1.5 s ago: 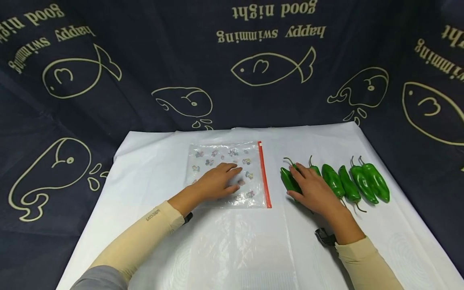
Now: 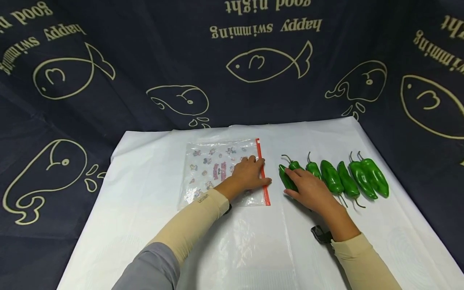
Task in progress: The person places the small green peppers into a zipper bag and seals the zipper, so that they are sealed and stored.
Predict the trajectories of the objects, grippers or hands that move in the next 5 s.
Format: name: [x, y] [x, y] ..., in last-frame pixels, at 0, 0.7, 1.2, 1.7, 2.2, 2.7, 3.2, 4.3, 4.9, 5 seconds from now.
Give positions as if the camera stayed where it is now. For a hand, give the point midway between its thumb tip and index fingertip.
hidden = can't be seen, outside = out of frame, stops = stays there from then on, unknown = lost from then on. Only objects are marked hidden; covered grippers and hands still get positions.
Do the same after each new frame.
small green pepper: [289, 181] [289, 181] [285, 182] [283, 183] [283, 185] [282, 184] [280, 181] [271, 166] [266, 161] [264, 159]
left hand: [268, 171] [262, 172] [257, 171] [253, 170] stops
right hand: [287, 181] [287, 184] [286, 183] [285, 185] [286, 187] [285, 185] [282, 182] [273, 164] [268, 157] [267, 156]

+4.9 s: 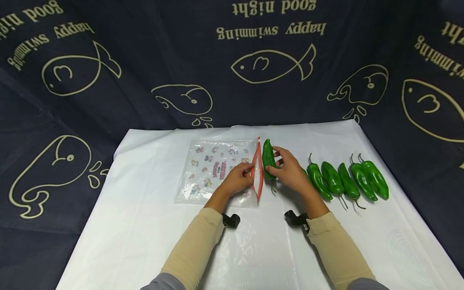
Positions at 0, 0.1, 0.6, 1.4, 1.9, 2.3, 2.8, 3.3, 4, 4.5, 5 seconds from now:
small green pepper: [269, 160] [267, 159] [260, 155] [258, 162] [256, 165] [255, 167] [253, 169] [252, 171] [250, 172] [248, 176] [244, 176]
right hand: [270, 157] [269, 156] [263, 152] [260, 159] [257, 162] [256, 164] [258, 164] [258, 164] [256, 167] [254, 167] [253, 169]

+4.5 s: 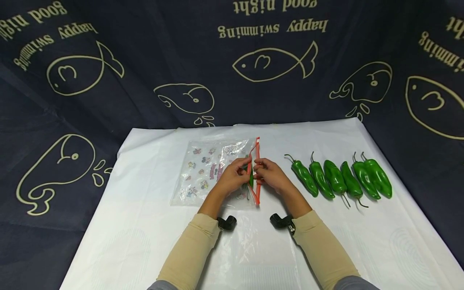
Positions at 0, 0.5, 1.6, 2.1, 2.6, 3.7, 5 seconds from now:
small green pepper: [249, 174] [245, 175] [236, 173] stops
left hand: [251, 168] [252, 167] [252, 168] [252, 169] [251, 168] [247, 177] [245, 179]
right hand: [256, 165] [255, 168] [259, 167] [272, 165] [292, 161] [298, 167] [301, 169]

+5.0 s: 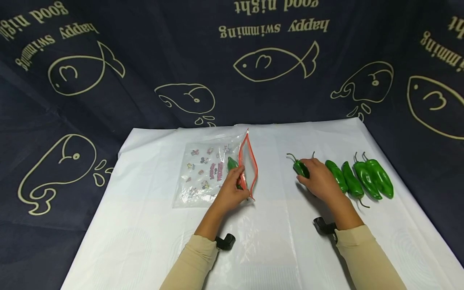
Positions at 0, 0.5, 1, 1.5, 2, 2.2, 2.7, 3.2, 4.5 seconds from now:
right hand: [302, 169] [301, 170] [299, 169] [272, 165] [254, 168] [255, 170] [255, 178] [256, 178] [283, 169]

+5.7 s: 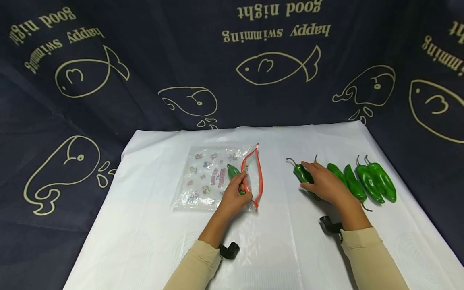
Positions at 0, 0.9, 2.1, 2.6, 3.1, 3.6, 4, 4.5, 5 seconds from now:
small green pepper: [304, 177] [303, 177] [296, 176] [287, 178] [278, 175] [270, 172] [262, 171] [253, 175] [254, 177]
right hand: [303, 175] [302, 175] [295, 171] [286, 170] [280, 166] [274, 163] [265, 164] [256, 169] [259, 173]

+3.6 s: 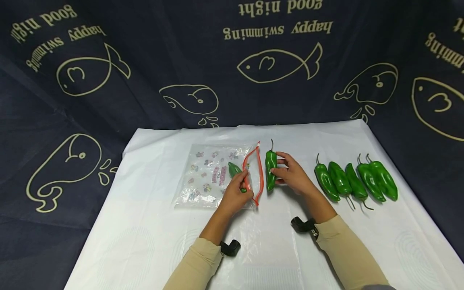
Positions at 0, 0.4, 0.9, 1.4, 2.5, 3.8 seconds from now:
small green pepper: [270, 170] [263, 170] [254, 173] stops
right hand: [275, 161] [266, 162] [257, 167] [260, 171] [259, 172] [303, 165]

